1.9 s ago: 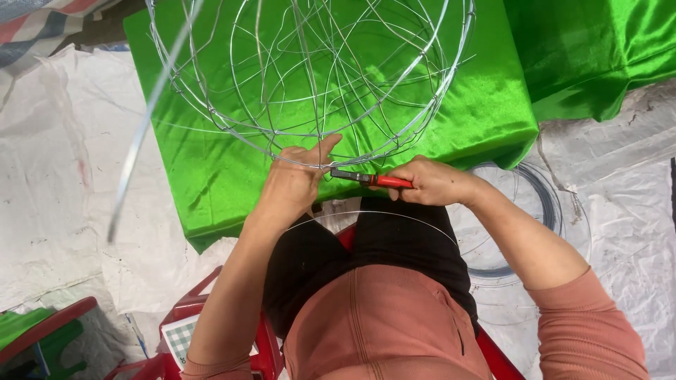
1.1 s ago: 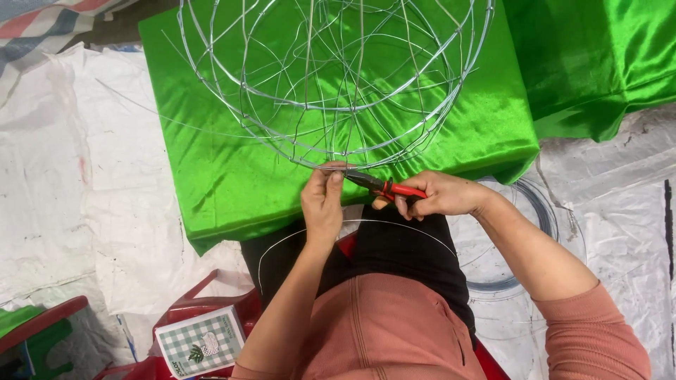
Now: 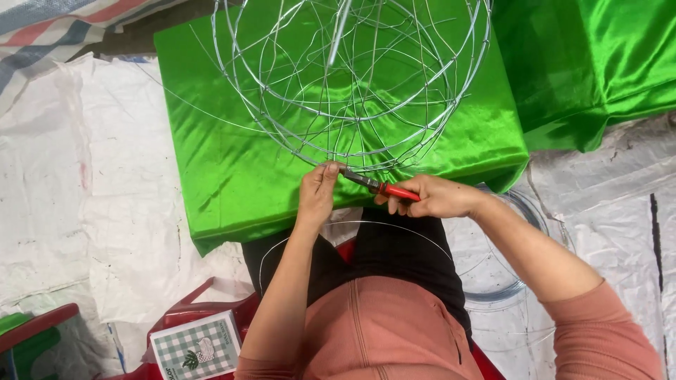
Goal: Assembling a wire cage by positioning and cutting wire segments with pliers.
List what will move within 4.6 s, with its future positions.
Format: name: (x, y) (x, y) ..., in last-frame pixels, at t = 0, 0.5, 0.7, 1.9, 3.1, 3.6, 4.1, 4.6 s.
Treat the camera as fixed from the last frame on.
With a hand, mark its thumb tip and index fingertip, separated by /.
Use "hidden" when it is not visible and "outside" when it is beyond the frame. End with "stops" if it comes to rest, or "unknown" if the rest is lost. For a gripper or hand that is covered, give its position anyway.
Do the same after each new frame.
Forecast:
right hand: (410, 215)/(387, 214) (405, 226)/(388, 218) (401, 223)/(385, 216) (402, 226)/(387, 220) (404, 224)/(388, 216) (405, 224)/(388, 215) (410, 213)/(390, 212) (406, 222)/(386, 213)

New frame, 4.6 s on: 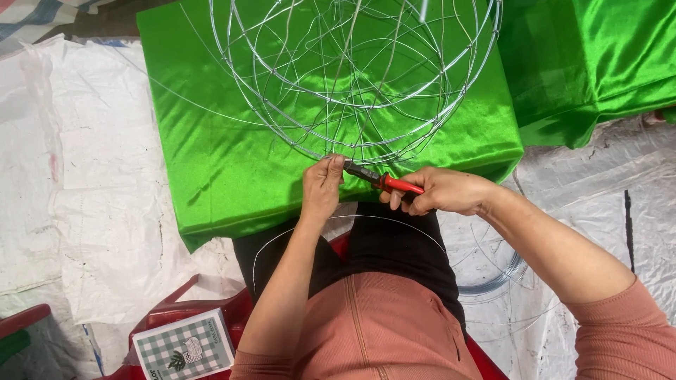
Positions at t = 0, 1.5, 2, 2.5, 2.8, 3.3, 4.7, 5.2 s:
red and black pliers: (383, 182) (397, 192) (381, 184) (386, 178) (385, 171) (383, 172) (398, 171) (403, 159)
left hand: (338, 159)/(348, 173) (344, 145)/(354, 168) (346, 157)/(349, 168) (346, 158)/(353, 168) (343, 157)/(352, 147) (341, 163)/(351, 148) (340, 160)/(346, 156) (333, 168)/(328, 159)
right hand: (409, 217)/(388, 208) (408, 232)/(391, 212) (392, 221)/(377, 202) (411, 207)/(395, 200) (412, 194)/(406, 195) (406, 194)/(399, 186) (420, 208)/(402, 199) (420, 189)/(411, 192)

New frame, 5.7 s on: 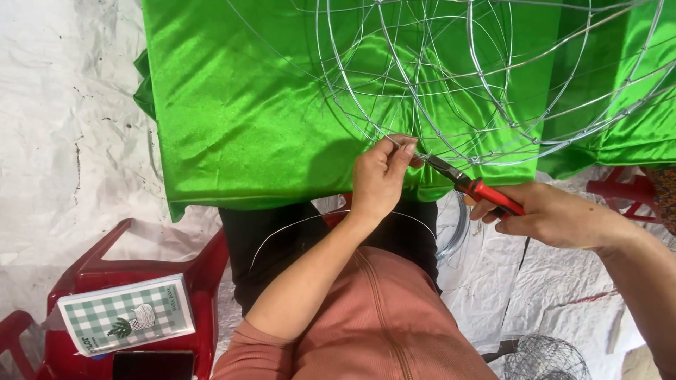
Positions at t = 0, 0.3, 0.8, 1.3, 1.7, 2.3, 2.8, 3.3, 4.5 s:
right hand: (495, 225)/(474, 219) (495, 219)/(471, 213) (497, 216)/(472, 205) (496, 215)/(468, 199) (492, 220)/(468, 205) (494, 223)/(467, 203) (490, 221)/(465, 204) (497, 220)/(473, 207) (481, 217)/(468, 208)

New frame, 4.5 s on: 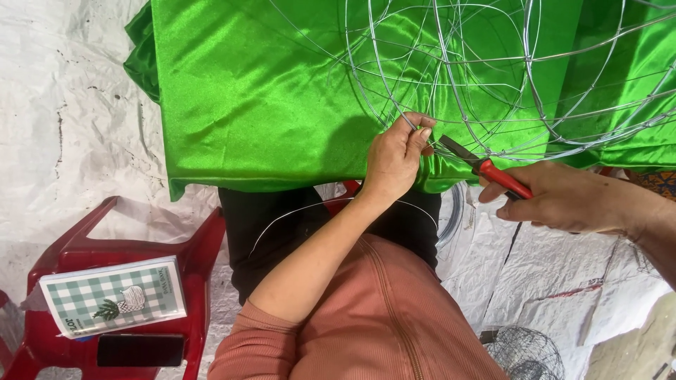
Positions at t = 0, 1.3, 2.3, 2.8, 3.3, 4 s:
red and black pliers: (483, 168) (468, 193) (463, 180) (460, 181) (459, 181) (454, 179)
round silver wire cage: (502, 57) (502, 60) (523, 37) (526, 33) (531, 28) (530, 29)
left hand: (426, 129)/(432, 127) (429, 131)/(438, 130) (430, 132)/(433, 138) (428, 135)/(431, 138) (427, 135)/(427, 142) (429, 137)/(412, 159)
right hand: (494, 212)/(478, 202) (480, 233)/(464, 223) (500, 211)/(486, 210) (496, 212)/(486, 209) (495, 210)/(484, 209) (479, 197)/(474, 208)

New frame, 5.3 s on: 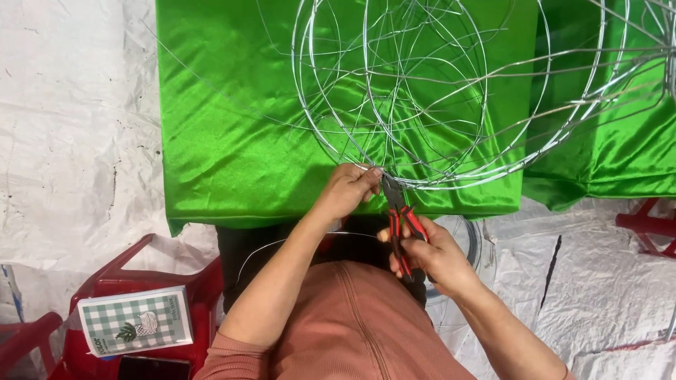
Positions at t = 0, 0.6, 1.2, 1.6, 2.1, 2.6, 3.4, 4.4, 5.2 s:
red and black pliers: (400, 214) (426, 230) (407, 196) (408, 197) (409, 198) (410, 199) (440, 249) (430, 204) (425, 191)
round silver wire cage: (449, 79) (431, 77) (420, 96) (415, 104) (413, 105) (411, 110) (402, 123) (401, 125) (399, 129)
left hand: (380, 170)/(379, 194) (375, 157)/(381, 183) (375, 180)/(383, 177) (380, 180)/(379, 179) (386, 189)/(378, 193) (380, 185)/(383, 189) (379, 185)/(383, 193) (380, 188)/(381, 199) (385, 193)/(389, 200)
right hand: (399, 239)/(401, 233) (418, 260)/(425, 245) (402, 219)/(417, 210) (392, 169)/(387, 159) (402, 175)/(387, 167) (409, 212)/(421, 206) (430, 276)/(434, 281) (449, 237)/(444, 212) (462, 209)/(464, 216)

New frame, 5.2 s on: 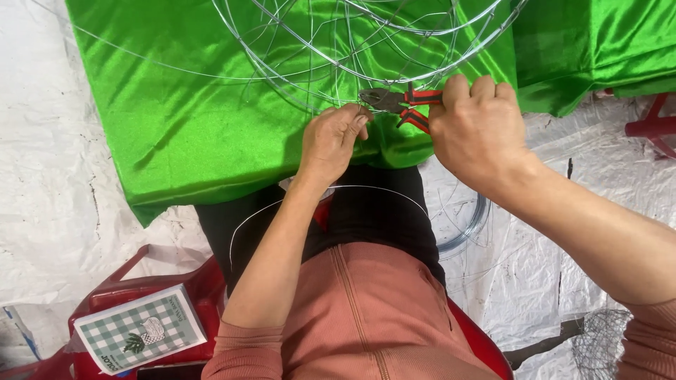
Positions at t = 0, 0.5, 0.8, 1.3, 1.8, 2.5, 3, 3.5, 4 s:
red and black pliers: (408, 106) (413, 96) (440, 132) (454, 116) (447, 89) stops
round silver wire cage: (361, 34) (340, 29) (346, 20) (350, 11) outside outside outside outside outside
left hand: (363, 118)/(370, 126) (366, 116)/(371, 133) (369, 112)/(374, 125) (366, 109)/(373, 75) (370, 97)/(361, 98) (372, 94)/(376, 86) (371, 86)/(365, 85) (379, 88)/(372, 83) (369, 90)/(365, 85)
right hand: (454, 113)/(458, 121) (466, 89)/(470, 73) (465, 145)/(464, 146) (447, 156)/(453, 142) (395, 134)/(396, 122) (353, 100)/(347, 117) (340, 100)/(338, 106) (378, 119)/(378, 102) (347, 98)/(346, 112)

